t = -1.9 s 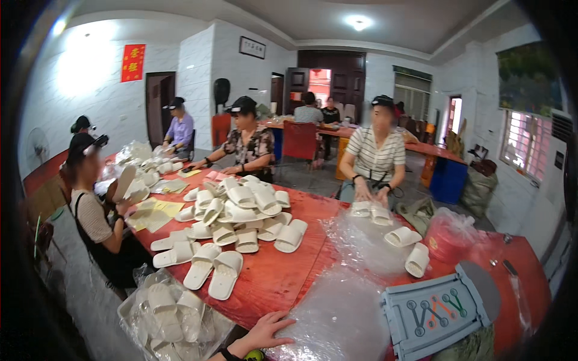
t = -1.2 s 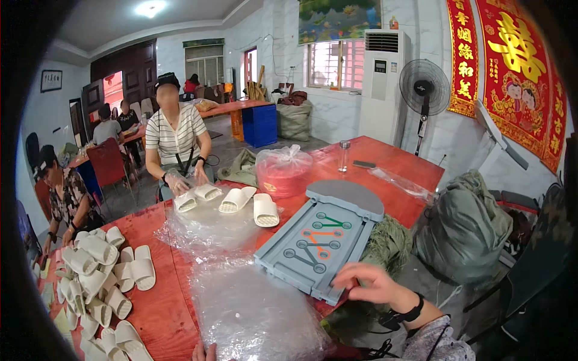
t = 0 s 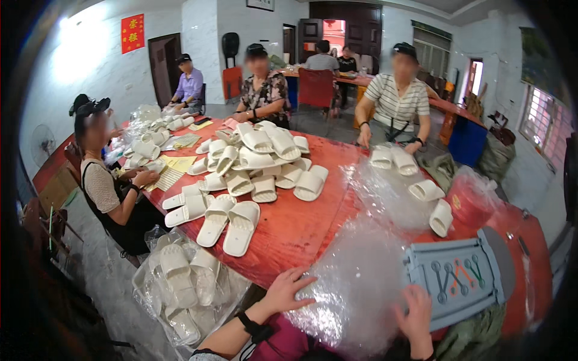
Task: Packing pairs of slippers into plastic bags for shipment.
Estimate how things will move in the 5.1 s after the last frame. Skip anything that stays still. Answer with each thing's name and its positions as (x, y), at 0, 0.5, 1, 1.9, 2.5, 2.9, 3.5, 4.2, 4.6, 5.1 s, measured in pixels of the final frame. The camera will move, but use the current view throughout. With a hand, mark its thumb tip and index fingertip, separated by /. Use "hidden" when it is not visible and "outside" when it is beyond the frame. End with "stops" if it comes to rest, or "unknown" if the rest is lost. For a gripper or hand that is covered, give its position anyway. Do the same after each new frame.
left hand: (313, 300)/(314, 279) (310, 302)/(310, 281) (306, 297)/(311, 277) (317, 301)/(318, 279) (317, 299)/(317, 275) (309, 298)/(310, 277) (309, 298)/(310, 277) (309, 295)/(308, 275) (304, 298)/(306, 278) (310, 335)/(332, 303)
right hand: (396, 308)/(404, 293) (495, 274)/(507, 265) (482, 280)/(498, 266) (328, 227)/(325, 198) (389, 313)/(392, 301) (409, 324)/(416, 314) (479, 333)/(484, 328) (435, 316)/(445, 310) (401, 322)/(415, 307) (410, 321)/(425, 304)

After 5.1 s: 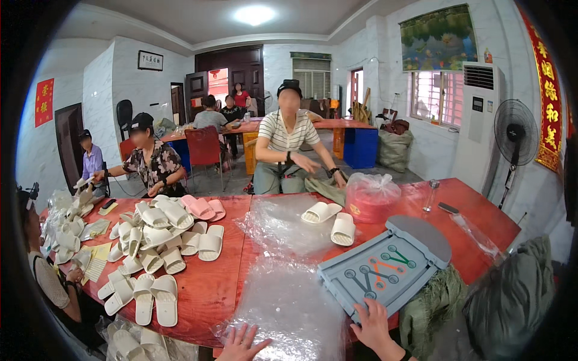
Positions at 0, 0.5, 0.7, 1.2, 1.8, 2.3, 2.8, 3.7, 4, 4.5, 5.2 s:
left hand: outside/(268, 340) outside/(272, 343) outside/(272, 340) (253, 357)/(270, 341) (256, 353)/(260, 331) (263, 353)/(273, 330) (263, 352)/(272, 329) (269, 358)/(270, 328) (251, 360)/(244, 331) (229, 334)/(228, 313) (200, 292)/(198, 269)
right hand: (353, 327)/(357, 308) (387, 321)/(388, 319) (384, 316)/(384, 314) (381, 314)/(382, 313) (367, 318)/(374, 317) (375, 313)/(383, 306) (380, 314)/(393, 309) (292, 329)/(292, 303) (301, 342)/(299, 318) (299, 344)/(298, 327) (297, 343)/(298, 328)

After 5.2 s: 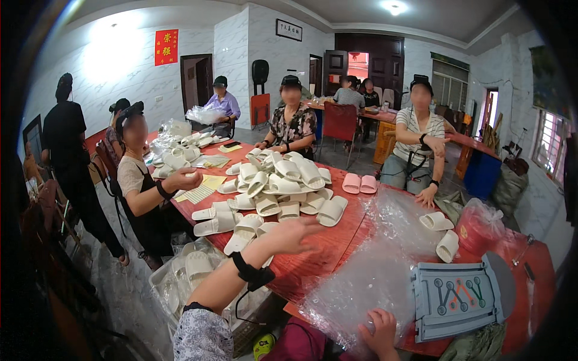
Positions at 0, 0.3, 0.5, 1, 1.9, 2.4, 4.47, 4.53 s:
left hand: (315, 247)/(324, 227) (313, 289)/(324, 275) (314, 299)/(324, 285) (336, 316)/(351, 293) (322, 330)/(335, 302) (315, 328)/(326, 304) unknown
right hand: (360, 328)/(371, 315) (359, 328)/(369, 315) (367, 328)/(374, 311) (378, 332)/(383, 316) (424, 320)/(433, 316) (431, 265)/(434, 265) unknown

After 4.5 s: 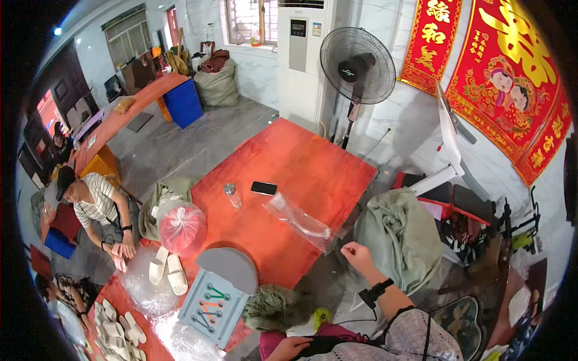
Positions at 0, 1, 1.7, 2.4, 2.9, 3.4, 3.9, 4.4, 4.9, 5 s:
black pedestal fan: (354, 69) (354, 69) (354, 69) (386, 78) (406, 72) (409, 90) (416, 96) (386, 82) stops
right hand: (343, 250)/(346, 248) (363, 151)/(365, 154) (361, 140)/(365, 143) (352, 132)/(359, 133) (366, 132)/(366, 132) (363, 147)/(367, 146) (366, 148)/(370, 148) (377, 162)/(377, 165) (380, 215)/(377, 217) (375, 209)/(376, 215)

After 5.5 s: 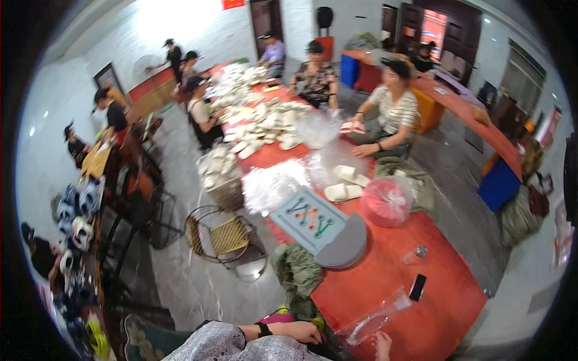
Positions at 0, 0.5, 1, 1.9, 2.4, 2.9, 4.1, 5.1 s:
left hand: (317, 344)/(322, 343) (273, 313)/(279, 311) (204, 259)/(206, 260) (218, 224)/(218, 222) (222, 212)/(220, 212) unknown
right hand: (378, 332)/(378, 331) (342, 302)/(341, 302) (282, 283)/(284, 285) (294, 251)/(295, 253) (272, 228)/(276, 229) (248, 234)/(254, 233) (261, 284)/(259, 285) (253, 278)/(253, 280)

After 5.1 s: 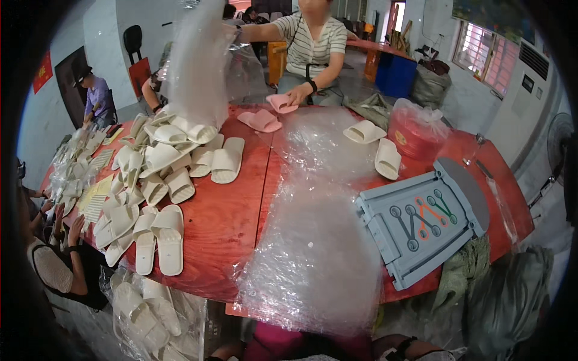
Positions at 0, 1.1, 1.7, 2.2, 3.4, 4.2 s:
clear plastic bag: hidden hidden hidden (139, 339) (184, 273) (345, 290)
right hand: (384, 352)/(382, 353) (400, 324)/(391, 320) (357, 227)/(351, 224) (382, 226)/(376, 224) (327, 299)/(310, 272) (396, 257)/(372, 245)

